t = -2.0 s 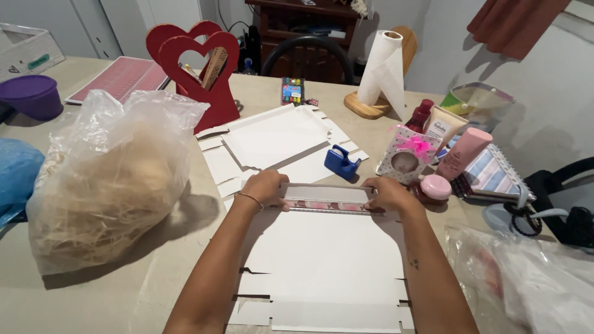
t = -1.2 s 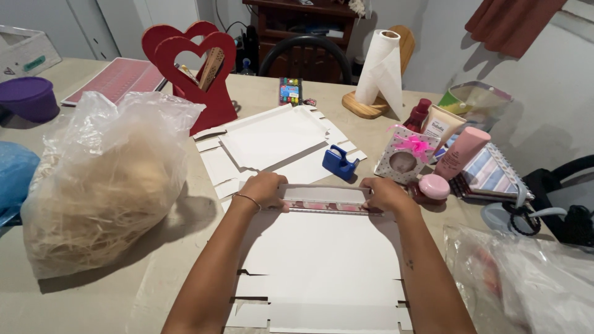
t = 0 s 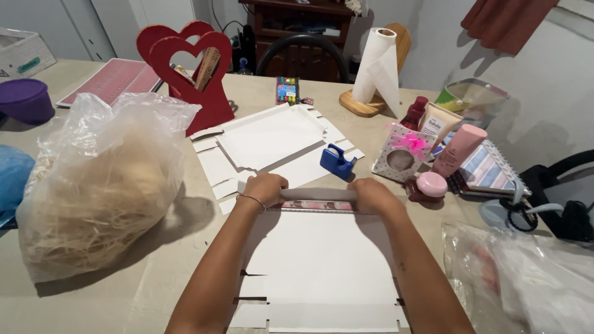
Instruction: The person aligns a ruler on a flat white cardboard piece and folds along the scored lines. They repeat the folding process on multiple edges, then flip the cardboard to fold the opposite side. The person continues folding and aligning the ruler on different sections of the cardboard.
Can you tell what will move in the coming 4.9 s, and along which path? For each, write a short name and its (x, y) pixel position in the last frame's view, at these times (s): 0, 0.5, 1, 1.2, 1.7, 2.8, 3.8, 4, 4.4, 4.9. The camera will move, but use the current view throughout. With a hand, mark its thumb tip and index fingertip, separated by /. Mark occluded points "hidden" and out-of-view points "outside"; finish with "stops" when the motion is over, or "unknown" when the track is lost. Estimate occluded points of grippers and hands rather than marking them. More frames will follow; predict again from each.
left hand: (282, 202)/(286, 192) (282, 199)/(288, 190) (300, 200)/(306, 194) (301, 197)/(308, 193) (304, 196)/(311, 197) (281, 193)/(287, 183) (283, 208)/(280, 170) (267, 197)/(262, 170) (249, 219)/(241, 201) (250, 205)/(245, 195)
right hand: (357, 208)/(350, 196) (337, 203)/(331, 191) (339, 205)/(332, 196) (338, 207)/(325, 196) (336, 208)/(324, 200) (351, 197)/(346, 187) (357, 212)/(361, 174) (365, 206)/(369, 181) (371, 217)/(365, 206) (361, 198)/(362, 196)

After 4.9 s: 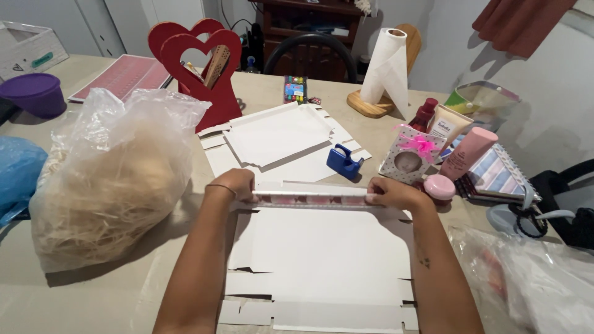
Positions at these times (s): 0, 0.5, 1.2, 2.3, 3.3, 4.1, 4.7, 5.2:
pink patterned ruler: (314, 199) (322, 207) (324, 209) (325, 210) (325, 212) (323, 212) (325, 200) (326, 203)
left hand: (256, 203)/(251, 192) (267, 200)/(264, 196) (290, 205)/(286, 175) (293, 208)/(292, 184) (288, 214)/(289, 195) (302, 216)/(301, 200) (315, 214)/(310, 195) (355, 243)/(336, 208)
right hand: (368, 199)/(369, 196) (375, 207)/(379, 205) (372, 213)/(380, 193) (368, 209)/(370, 190) (365, 209)/(361, 198) (360, 203)/(358, 197) (365, 193)/(365, 190) (365, 196)/(365, 194)

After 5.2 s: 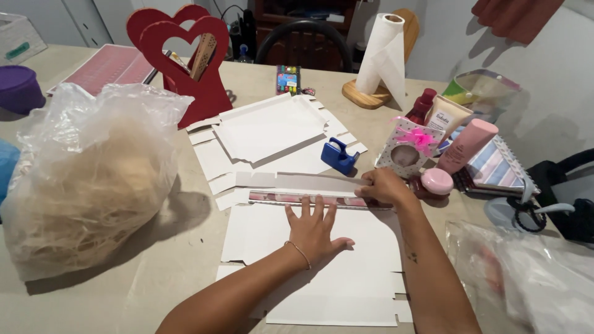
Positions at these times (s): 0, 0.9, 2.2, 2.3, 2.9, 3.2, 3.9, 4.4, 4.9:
right hand: (361, 192)/(361, 190) (360, 197)/(358, 190) (334, 186)/(348, 179) (333, 186)/(347, 182) (332, 185)/(347, 180) (333, 186)/(348, 179) (335, 190)/(343, 192) (351, 188)/(352, 190) (352, 188)/(354, 191)

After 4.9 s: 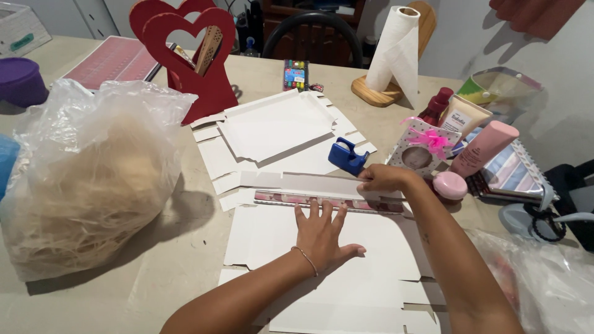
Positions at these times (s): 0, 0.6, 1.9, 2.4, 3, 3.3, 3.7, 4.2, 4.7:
right hand: (361, 188)/(362, 190) (351, 188)/(353, 171) (303, 198)/(302, 196) (357, 180)/(359, 182) (404, 217)/(402, 205) (402, 215)/(402, 203) (397, 197)/(399, 192) (391, 217)/(394, 207) (388, 217)/(393, 209)

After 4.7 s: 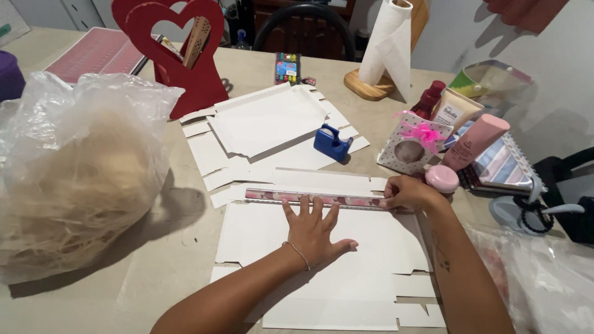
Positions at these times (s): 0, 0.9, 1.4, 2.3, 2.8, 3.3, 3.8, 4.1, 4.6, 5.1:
right hand: (380, 210)/(385, 203) (329, 175)/(331, 171) (309, 177)/(315, 176) (319, 174)/(325, 180) (377, 192)/(380, 190) (390, 188)/(394, 186) (386, 203)/(386, 197) (387, 201)/(391, 200) stops

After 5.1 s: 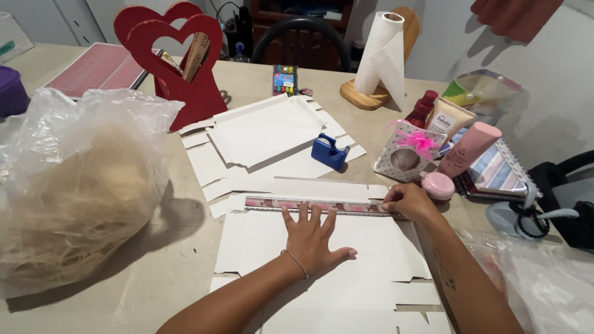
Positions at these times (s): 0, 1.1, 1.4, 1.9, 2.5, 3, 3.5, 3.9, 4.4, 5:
left hand: (357, 252)/(333, 211) (356, 252)/(333, 211) (354, 253)/(332, 214) (352, 253)/(331, 214) (353, 253)/(331, 214) (352, 253)/(331, 214) (353, 254)/(331, 214) (354, 254)/(331, 215) (354, 254)/(330, 220) (357, 255)/(329, 226)
right hand: (383, 208)/(386, 206) (382, 208)/(385, 207) (365, 186)/(366, 178) (330, 178)/(334, 183) (327, 182)/(338, 188) (339, 176)/(354, 186) (332, 182)/(349, 187) (312, 176)/(327, 184) (306, 177)/(324, 187) (284, 179)/(302, 193)

